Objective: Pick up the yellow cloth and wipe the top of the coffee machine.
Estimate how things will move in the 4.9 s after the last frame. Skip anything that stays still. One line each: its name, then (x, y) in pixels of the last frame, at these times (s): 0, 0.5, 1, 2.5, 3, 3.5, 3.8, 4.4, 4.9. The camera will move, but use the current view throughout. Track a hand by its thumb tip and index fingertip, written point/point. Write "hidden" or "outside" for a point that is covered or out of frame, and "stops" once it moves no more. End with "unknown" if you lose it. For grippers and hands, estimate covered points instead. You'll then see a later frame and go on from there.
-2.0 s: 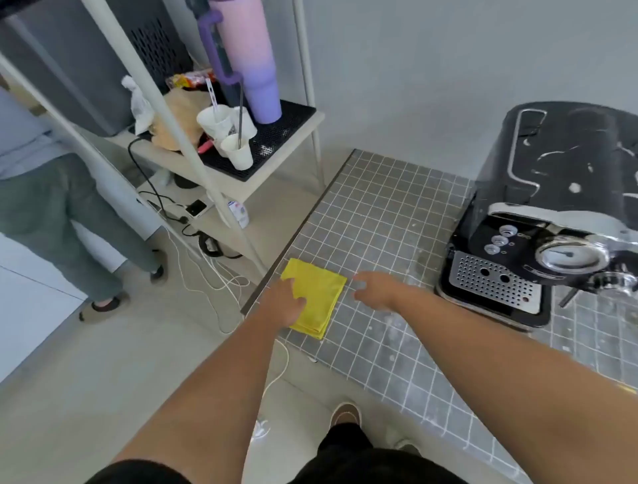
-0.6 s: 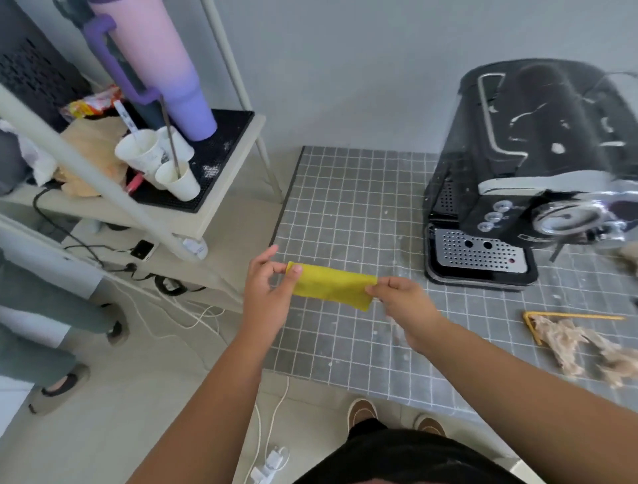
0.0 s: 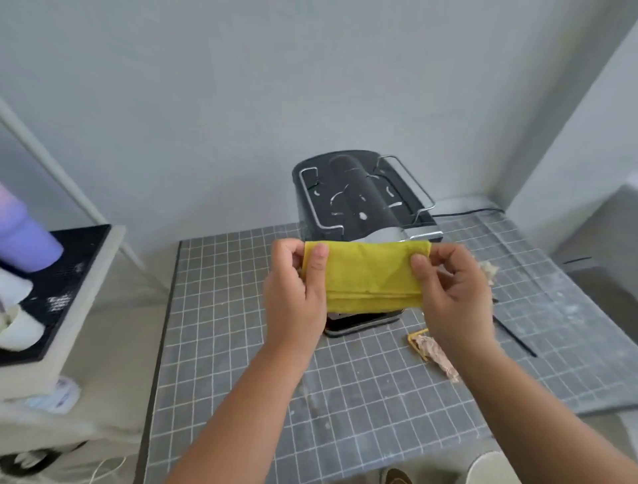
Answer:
yellow cloth: (368, 275) (386, 225) (354, 228) (318, 180) (313, 181) (329, 197) (325, 174) stops
left hand: (320, 245)/(311, 257) (364, 199)/(345, 191) (329, 173)/(341, 173) (298, 193)/(290, 169) (300, 192)/(294, 166) (301, 194)/(306, 169) (300, 195)/(305, 172) (301, 193)/(304, 170) (300, 196)/(294, 170)
right hand: (415, 256)/(418, 262) (419, 197)/(429, 196) (366, 230)/(347, 227) (324, 169)/(323, 168) (319, 171)/(312, 170) (332, 184)/(326, 185) (329, 160)/(323, 164) (327, 166)/(317, 168) (329, 169)/(321, 170)

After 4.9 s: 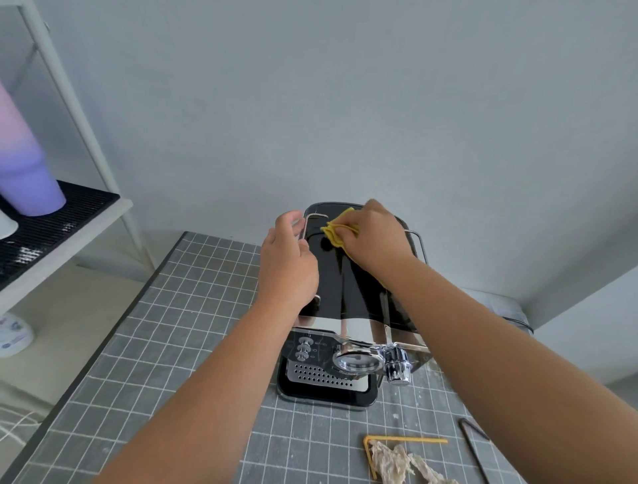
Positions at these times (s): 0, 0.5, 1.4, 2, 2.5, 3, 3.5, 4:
yellow cloth: (336, 231) (372, 255) (338, 309) (382, 239) (384, 266) (384, 275) (346, 225) (343, 218)
left hand: (295, 242)/(300, 212) (294, 239)/(296, 210) (294, 240)/(309, 218) (294, 238)/(313, 222) (297, 241)/(321, 225) (300, 242)/(324, 228) stops
right hand: (339, 223)/(332, 220) (349, 231)/(339, 229) (337, 314)/(323, 311) (400, 241)/(389, 248) (398, 244)/(396, 261) (396, 257)/(401, 277) (358, 214)/(343, 217) (355, 205)/(342, 206)

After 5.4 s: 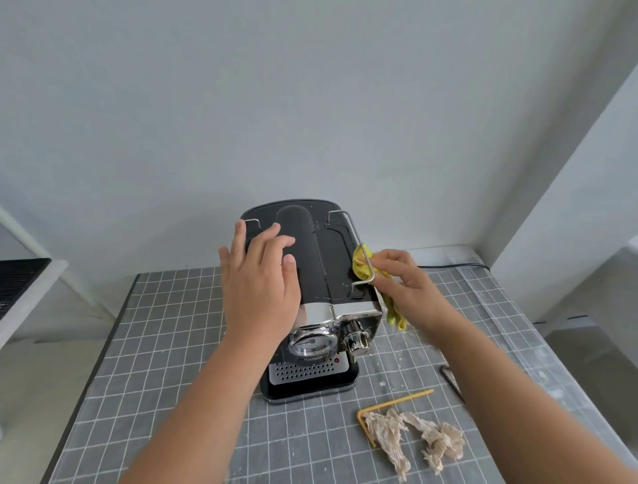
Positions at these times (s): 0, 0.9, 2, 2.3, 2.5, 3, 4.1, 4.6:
yellow cloth: (367, 267) (358, 251) (348, 204) (337, 283) (329, 256) (333, 256) (348, 262) (304, 203)
left hand: (284, 256)/(290, 245) (282, 261)/(288, 247) (282, 261)/(288, 247) (279, 262)/(284, 247) (278, 262)/(283, 247) (275, 261)/(279, 246) (273, 242)/(265, 224) (271, 242)/(263, 223)
right hand: (368, 275)/(357, 264) (358, 244)/(349, 245) (347, 216)/(347, 184) (344, 284)/(330, 281) (330, 253)/(320, 252) (339, 247)/(322, 254) (337, 245)/(336, 254) (307, 197)/(299, 197)

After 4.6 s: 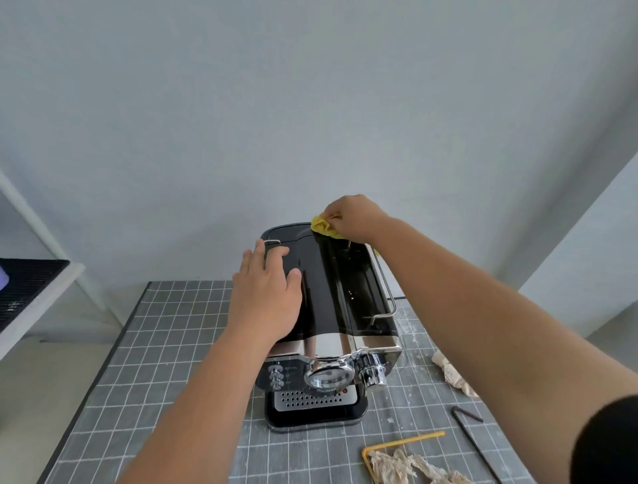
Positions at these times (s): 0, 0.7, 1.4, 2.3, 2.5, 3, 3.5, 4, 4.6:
yellow cloth: (325, 228) (290, 231) (326, 281) (368, 331) (473, 305) (405, 303) (398, 317) (386, 314) (391, 332)
right hand: (329, 222)/(320, 220) (291, 229)/(282, 226) (334, 284)/(318, 282) (383, 314)/(375, 311) (509, 291)/(509, 276) (419, 312)/(412, 306) (402, 337)/(405, 302) (390, 339)/(410, 297) (383, 367)/(382, 338)

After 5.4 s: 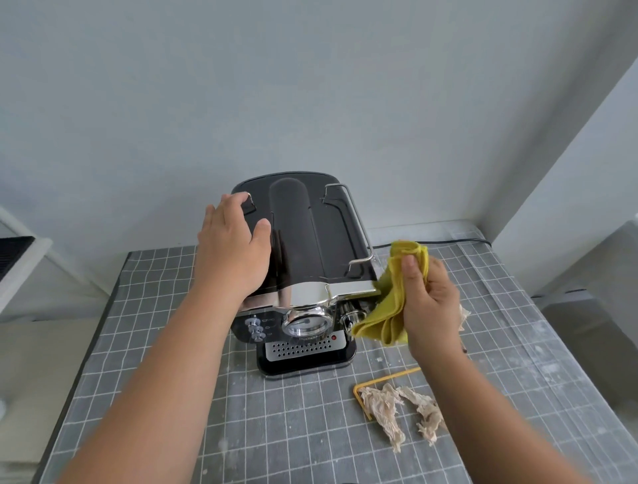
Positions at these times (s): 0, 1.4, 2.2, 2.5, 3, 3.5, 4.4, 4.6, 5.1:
yellow cloth: (391, 295) (276, 241) (314, 219) (315, 226) (294, 206) (297, 210) (246, 217) (261, 255) (268, 198)
left hand: (261, 217)/(245, 193) (225, 197)/(226, 193) (239, 206)/(232, 196) (241, 207)/(234, 197) (239, 207)/(235, 198) (239, 207)/(236, 198) (190, 208)/(189, 185) (211, 203)/(205, 190) (243, 215)/(225, 192)
right hand: (405, 254)/(393, 270) (269, 260)/(249, 244) (321, 212)/(320, 209) (332, 222)/(324, 232) (294, 202)/(289, 189) (305, 212)/(300, 203) (233, 229)/(224, 225) (257, 270)/(232, 260) (254, 186)/(244, 177)

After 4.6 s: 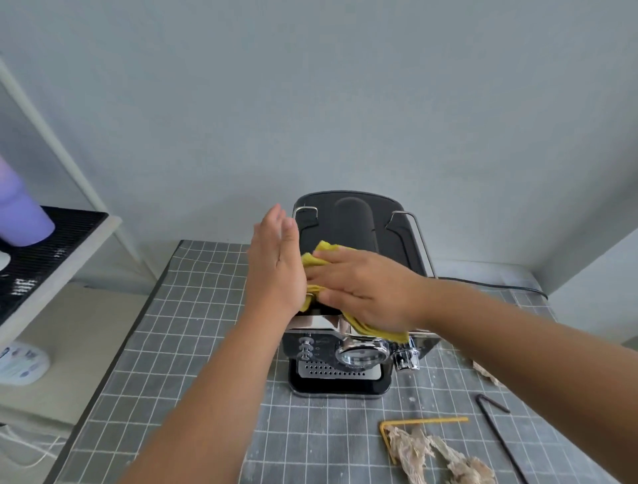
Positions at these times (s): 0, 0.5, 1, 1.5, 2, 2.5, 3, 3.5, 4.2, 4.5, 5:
yellow cloth: (324, 274) (331, 215) (330, 219) (346, 206) (429, 271) (445, 331) (409, 287) (396, 260) (414, 240) (388, 305) (382, 308)
left hand: (287, 216)/(278, 201) (310, 231)/(294, 205) (312, 233)/(295, 204) (315, 232)/(297, 204) (345, 232)/(324, 193) (428, 299)/(422, 271) (417, 309)/(432, 285) (413, 313)/(431, 287) (459, 289)/(463, 255) (460, 286)/(470, 248) (456, 286)/(456, 246)
right hand: (320, 290)/(293, 274) (321, 203)/(311, 191) (307, 198)/(303, 193) (340, 211)/(349, 198) (440, 245)/(425, 229) (457, 307)/(437, 287) (420, 270)/(397, 258) (402, 259)/(387, 252) (400, 248)/(403, 251) (389, 280)/(372, 281) (392, 285)/(373, 293)

